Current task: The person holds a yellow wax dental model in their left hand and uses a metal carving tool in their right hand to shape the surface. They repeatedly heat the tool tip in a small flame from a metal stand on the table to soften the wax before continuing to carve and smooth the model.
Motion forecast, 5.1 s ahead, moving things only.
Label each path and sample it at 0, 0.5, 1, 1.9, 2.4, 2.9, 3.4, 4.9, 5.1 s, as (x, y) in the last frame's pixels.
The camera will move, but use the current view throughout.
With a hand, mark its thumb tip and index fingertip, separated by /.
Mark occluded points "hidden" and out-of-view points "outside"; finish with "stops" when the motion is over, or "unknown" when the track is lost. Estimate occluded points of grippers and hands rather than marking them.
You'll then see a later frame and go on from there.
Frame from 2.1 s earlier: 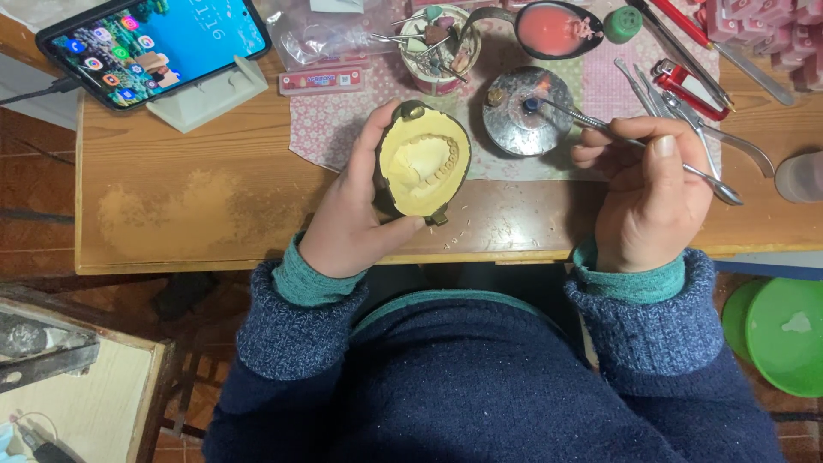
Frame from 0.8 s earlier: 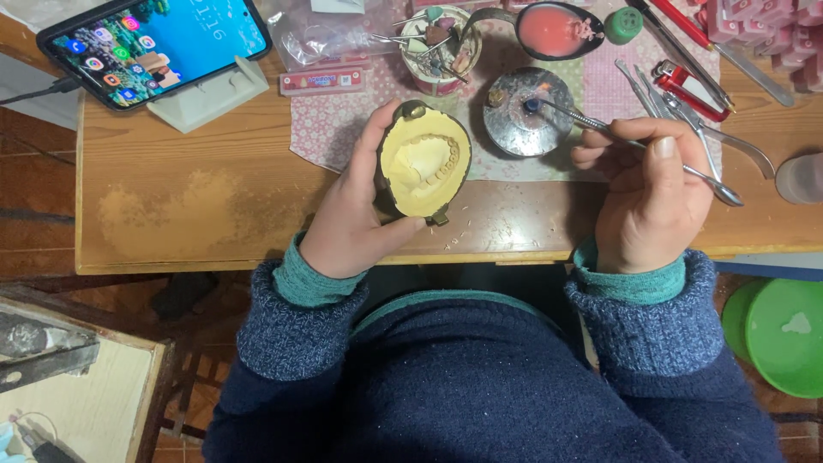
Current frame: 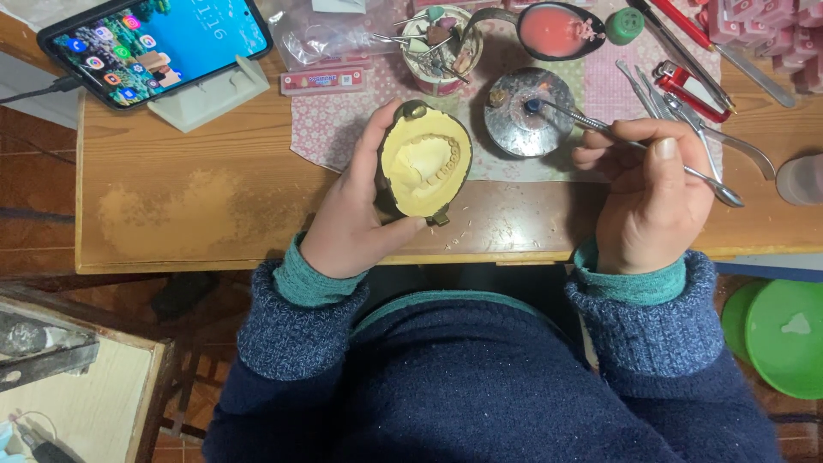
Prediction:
metal wax carving tool: (640, 147) (637, 150) (539, 222) (513, 223) (502, 197) (505, 207) (503, 194) (546, 206) (543, 201)
right hand: (669, 145)/(630, 139) (683, 154)/(632, 145) (548, 226)/(538, 219) (505, 211)/(507, 217) (460, 175)/(481, 191) (462, 194)/(463, 198) (481, 178)/(465, 184) (544, 209)/(507, 205) (539, 204)/(503, 194)

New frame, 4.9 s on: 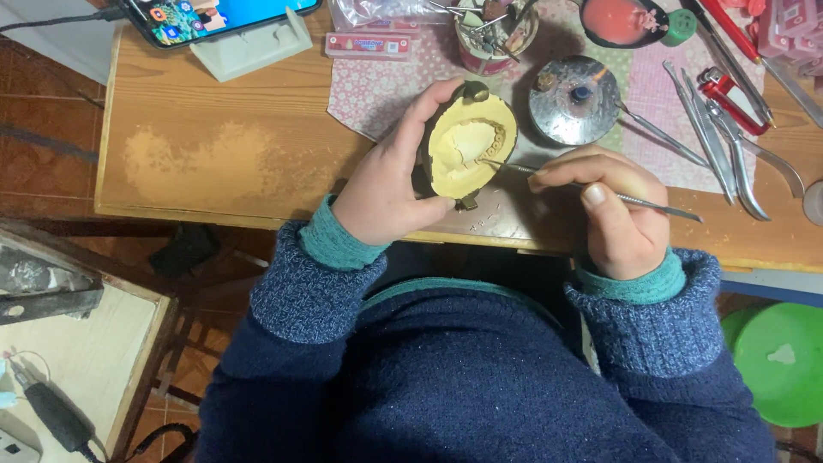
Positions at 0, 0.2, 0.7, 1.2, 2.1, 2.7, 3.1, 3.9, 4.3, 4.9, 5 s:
metal wax carving tool: (592, 190) (589, 186) (593, 185) (585, 189) (585, 201) (671, 191) (692, 138) (676, 135) (688, 139) stops
left hand: (450, 198)/(452, 81) (452, 200)/(451, 82) (452, 200)/(454, 85) (448, 197)/(456, 86) (449, 198)/(456, 86) (453, 197)/(451, 85) (465, 196)/(433, 82) (458, 199)/(435, 75) stops
right hand: (592, 192)/(549, 187) (587, 188)/(546, 176) (591, 183)/(549, 182) (560, 173)/(538, 165) (574, 206)/(541, 186) (670, 167)/(636, 181) (707, 131)/(679, 128) (706, 148)/(667, 149) (723, 139)/(679, 140) (731, 139)/(683, 136) (735, 141)/(681, 144)

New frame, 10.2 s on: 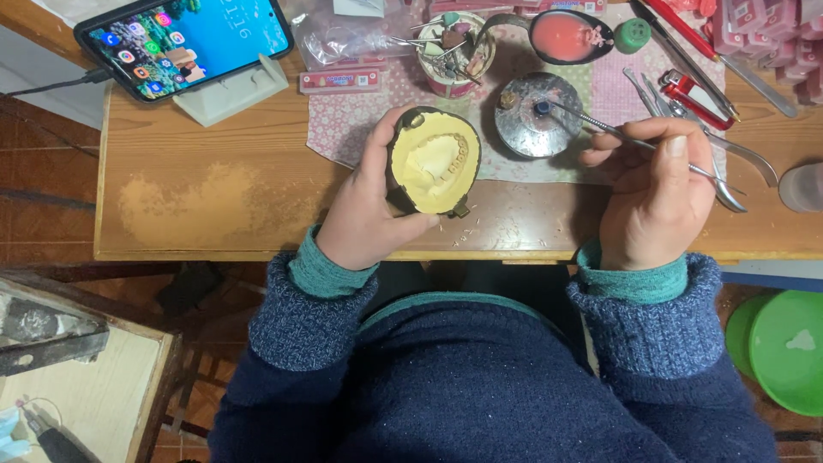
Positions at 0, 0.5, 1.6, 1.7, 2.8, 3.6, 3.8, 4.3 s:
metal wax carving tool: (647, 147) (647, 146) (532, 220) (530, 219) (503, 188) (501, 210) (500, 196) (519, 172)
right hand: (681, 141)/(640, 140) (679, 143)/(640, 141) (542, 227)/(531, 215) (540, 227)/(528, 214) (470, 168)/(501, 193) (486, 195)/(465, 196) (477, 185)/(466, 186) (492, 151)/(481, 168)

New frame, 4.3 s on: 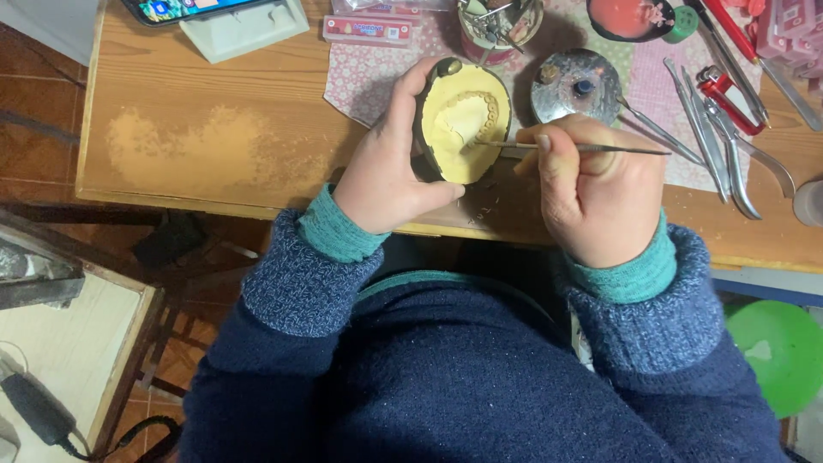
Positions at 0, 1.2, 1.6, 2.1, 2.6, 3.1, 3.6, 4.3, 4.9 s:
metal wax carving tool: (570, 147) (585, 180) (588, 171) (594, 170) (588, 173) (575, 198) (568, 208) (575, 200) (554, 216)
left hand: (462, 187)/(436, 56) (463, 189)/(448, 65) (462, 188)/(450, 69) (464, 188)/(453, 69) stops
right hand: (547, 120)/(527, 139) (582, 186)/(538, 171) (589, 168)/(546, 163) (597, 164)/(556, 163) (570, 159)/(544, 156) (562, 198)/(534, 180) (560, 209)/(535, 191) (560, 201)/(535, 178) (545, 218)/(523, 194)

